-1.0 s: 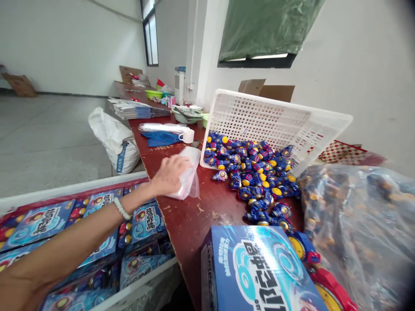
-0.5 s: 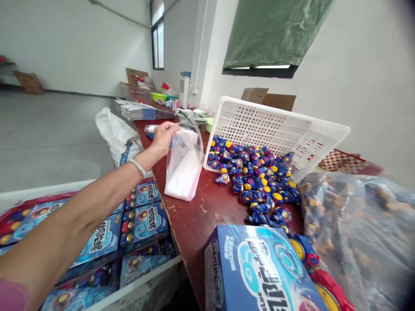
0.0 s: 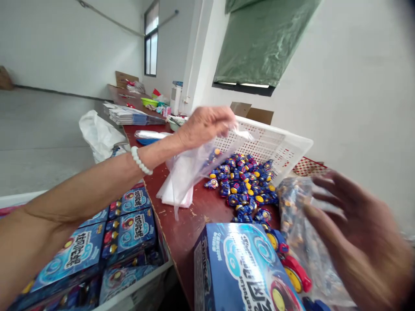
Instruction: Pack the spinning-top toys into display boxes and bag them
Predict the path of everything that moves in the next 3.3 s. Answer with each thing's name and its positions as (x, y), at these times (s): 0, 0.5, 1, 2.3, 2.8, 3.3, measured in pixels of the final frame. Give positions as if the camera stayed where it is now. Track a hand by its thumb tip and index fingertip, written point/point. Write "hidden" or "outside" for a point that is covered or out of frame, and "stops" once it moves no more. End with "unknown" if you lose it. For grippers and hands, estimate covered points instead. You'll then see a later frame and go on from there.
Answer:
clear plastic bag: (196, 168) (225, 179) (272, 204) (322, 250) (338, 235) (344, 234)
left hand: (231, 122)/(231, 128) (196, 143)/(202, 143) (270, 170)/(253, 135) (315, 196)/(348, 201) (334, 163)/(319, 163) (319, 153)/(327, 145)
right hand: (301, 204)/(329, 171) (264, 137)/(266, 135) (284, 134)/(296, 122) unknown

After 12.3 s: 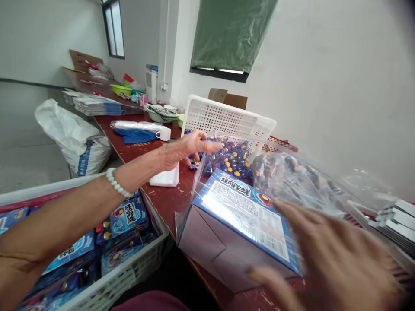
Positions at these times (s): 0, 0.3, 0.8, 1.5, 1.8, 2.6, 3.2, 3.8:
blue spinning-top display box: (237, 232) (233, 233) (233, 222) stops
left hand: (220, 143)/(212, 140) (226, 145)/(226, 147) (207, 117)/(209, 127) (208, 132)/(209, 143) (213, 144)/(214, 143) (221, 139)/(222, 147) stops

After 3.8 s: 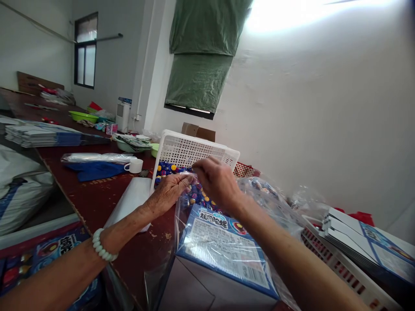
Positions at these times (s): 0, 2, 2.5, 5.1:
clear plastic bag: (214, 232) (216, 223) (223, 233) hidden
blue spinning-top display box: (219, 265) (227, 272) (219, 268) hidden
left hand: (196, 177)/(197, 185) (185, 172)/(187, 178) (183, 176)/(182, 181) unknown
right hand: (198, 165)/(194, 168) (232, 293)/(220, 261) (296, 242)/(302, 226) unknown

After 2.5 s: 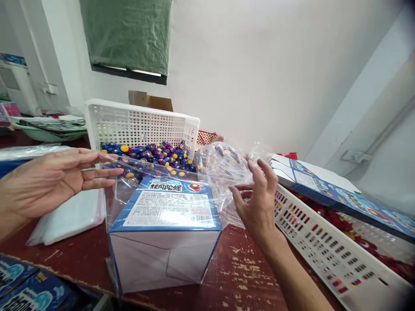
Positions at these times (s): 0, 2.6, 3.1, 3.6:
clear plastic bag: (165, 200) hidden outside hidden
blue spinning-top display box: (165, 233) hidden outside hidden

